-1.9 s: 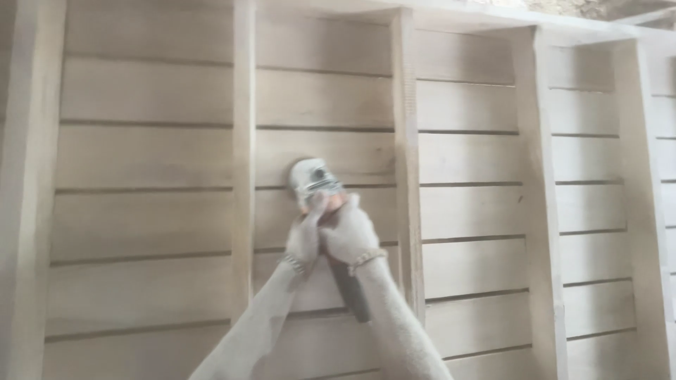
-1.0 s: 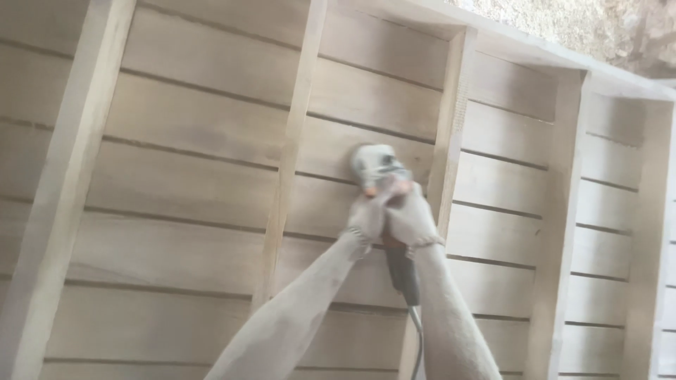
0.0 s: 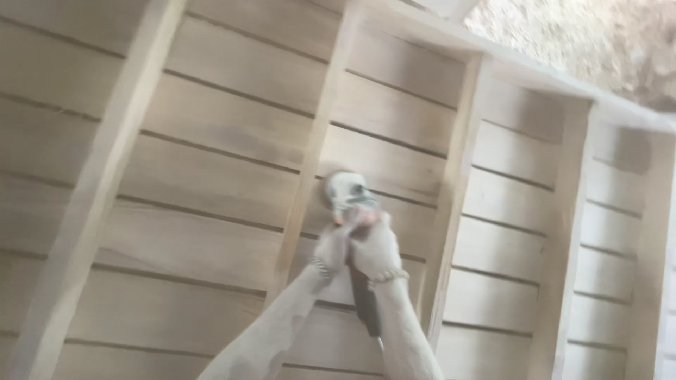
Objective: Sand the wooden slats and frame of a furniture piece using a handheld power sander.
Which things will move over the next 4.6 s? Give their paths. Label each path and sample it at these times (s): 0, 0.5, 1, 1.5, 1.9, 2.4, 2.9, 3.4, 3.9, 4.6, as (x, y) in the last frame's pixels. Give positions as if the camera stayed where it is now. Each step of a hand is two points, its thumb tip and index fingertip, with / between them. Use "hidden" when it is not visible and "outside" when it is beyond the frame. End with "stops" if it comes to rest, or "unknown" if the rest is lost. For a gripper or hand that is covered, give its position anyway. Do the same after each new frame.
orange and grey corded power sander: (356, 227) (419, 241) (398, 257) (392, 189) (382, 148) (380, 148) (388, 124) (369, 116) (420, 149) (421, 170)
left hand: (358, 212)/(364, 216) (430, 225)/(415, 240) (409, 250)/(401, 247) (397, 167)/(390, 187) (385, 126)/(373, 149) (382, 128)/(384, 149) (388, 93)/(378, 117) (368, 84)/(372, 108) (422, 133)/(413, 147) (441, 148)/(413, 160)
right hand: (348, 228)/(373, 218) (405, 240)/(414, 236) (389, 258)/(404, 250) (382, 189)/(405, 189) (368, 148)/(397, 152) (360, 155)/(401, 157) (372, 118)/(392, 115) (350, 113)/(389, 112) (411, 148)/(414, 148) (414, 166)/(421, 150)

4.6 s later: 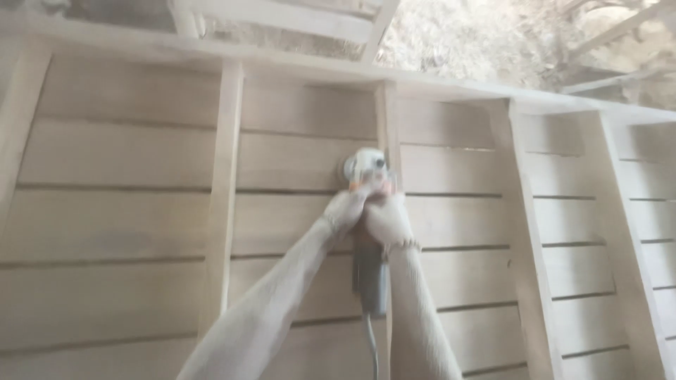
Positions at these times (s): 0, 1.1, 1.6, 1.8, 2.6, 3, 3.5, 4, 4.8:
orange and grey corded power sander: (371, 201) (401, 192) (382, 199) (345, 186) (395, 221) (333, 199) (359, 208) (336, 172) (315, 140)
left hand: (380, 178)/(363, 192) (408, 173)/(385, 196) (384, 180)/(375, 195) (342, 168)/(349, 179) (396, 212)/(384, 224) (325, 179)/(326, 195) (364, 186)/(350, 206) (329, 150)/(334, 169) (305, 115)/(306, 139)
right hand: (364, 198)/(367, 182) (391, 195)/(393, 195) (361, 203)/(367, 197) (334, 189)/(339, 186) (388, 221)/(389, 212) (323, 201)/(354, 195) (349, 211)/(377, 211) (323, 178)/(336, 179) (301, 144)/(314, 142)

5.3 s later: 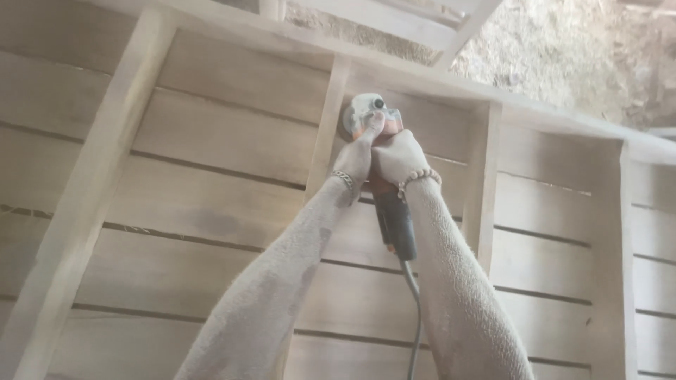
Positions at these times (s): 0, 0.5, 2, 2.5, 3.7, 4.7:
orange and grey corded power sander: (379, 142) (436, 176) (428, 144) (420, 145) (440, 158) (405, 150)
left hand: (382, 118)/(369, 145) (446, 153)/(431, 168) (436, 117)/(411, 140) (426, 117)/(417, 134) (460, 129)/(421, 151) (416, 124)/(388, 149)
right hand: (369, 148)/(376, 148) (425, 181)/(426, 175) (417, 144)/(420, 149) (409, 145)/(413, 149) (433, 151)/(432, 157) (396, 152)/(393, 154)

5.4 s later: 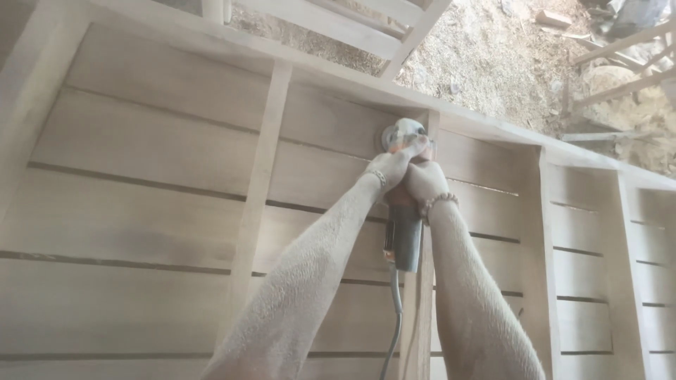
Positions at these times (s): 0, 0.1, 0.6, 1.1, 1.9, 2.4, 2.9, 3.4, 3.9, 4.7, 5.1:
orange and grey corded power sander: (408, 167) (409, 175) (391, 183) (358, 218) outside outside outside outside outside outside outside
left hand: (423, 138)/(395, 160) (424, 150)/(393, 171) (399, 166)/(390, 183) (358, 199)/(351, 215) outside outside outside outside outside outside outside
right hand: (403, 162)/(403, 170) (405, 171)/(402, 176) (384, 180)/(383, 170) (348, 220)/(369, 212) outside outside outside outside outside outside outside

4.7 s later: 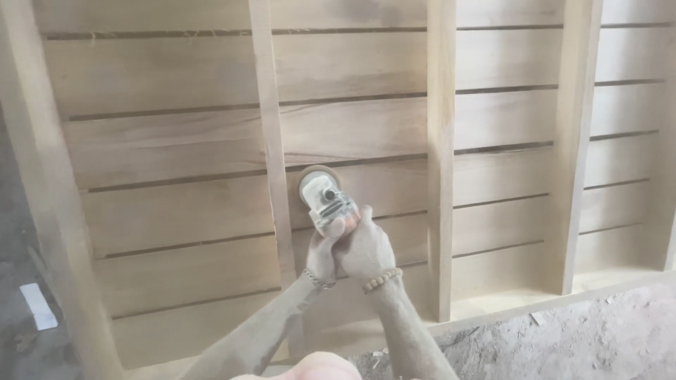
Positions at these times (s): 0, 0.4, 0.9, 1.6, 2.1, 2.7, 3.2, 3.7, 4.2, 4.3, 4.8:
orange and grey corded power sander: (339, 224) (359, 203) (370, 201) (348, 213) (347, 223) (339, 217) (419, 227) (403, 214) (384, 217) (363, 219) (390, 231)
left hand: (337, 224)/(344, 212) (364, 208)/(366, 206) (376, 194)/(380, 192) (350, 207)/(356, 215) (349, 219)/(356, 220) (344, 214)/(352, 218) (424, 220)/(420, 228) (413, 203)/(408, 216) (388, 211)/(390, 221) (368, 216)/(372, 224) (396, 225)/(399, 229)
right hand: (339, 236)/(357, 219) (357, 204)/(372, 196) (362, 206)/(376, 198) (345, 218)/(368, 211) (342, 228)/(366, 221) (342, 222)/(358, 207) (410, 222)/(427, 226) (398, 215)/(414, 220) (381, 218)/(397, 219) (368, 224)/(385, 219) (391, 230)/(406, 231)

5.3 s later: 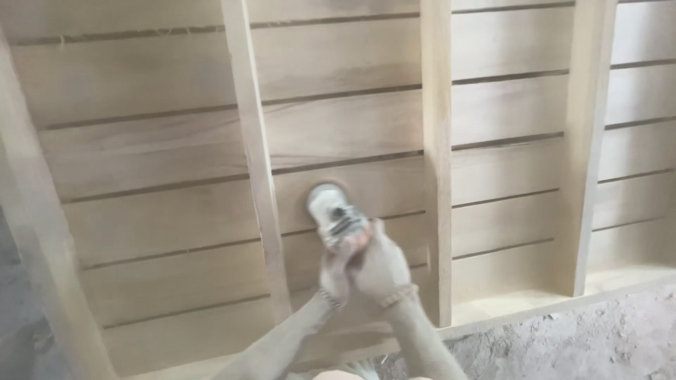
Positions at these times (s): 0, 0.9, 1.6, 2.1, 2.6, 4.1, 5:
orange and grey corded power sander: (348, 241) (349, 263) (329, 208) (339, 203) (386, 202) (419, 197) (424, 193)
left hand: (349, 239)/(359, 228) (348, 264)/(354, 242) (325, 203)/(337, 195) (338, 207)/(347, 200) (388, 207)/(387, 200) (433, 192)/(415, 200) (434, 185)/(422, 191)
right hand: (353, 248)/(367, 228) (354, 273)/(371, 255) (321, 224)/(349, 207) (332, 224)/(362, 206) (380, 205)/(402, 200) (400, 200)/(408, 186) (405, 198)/(424, 179)

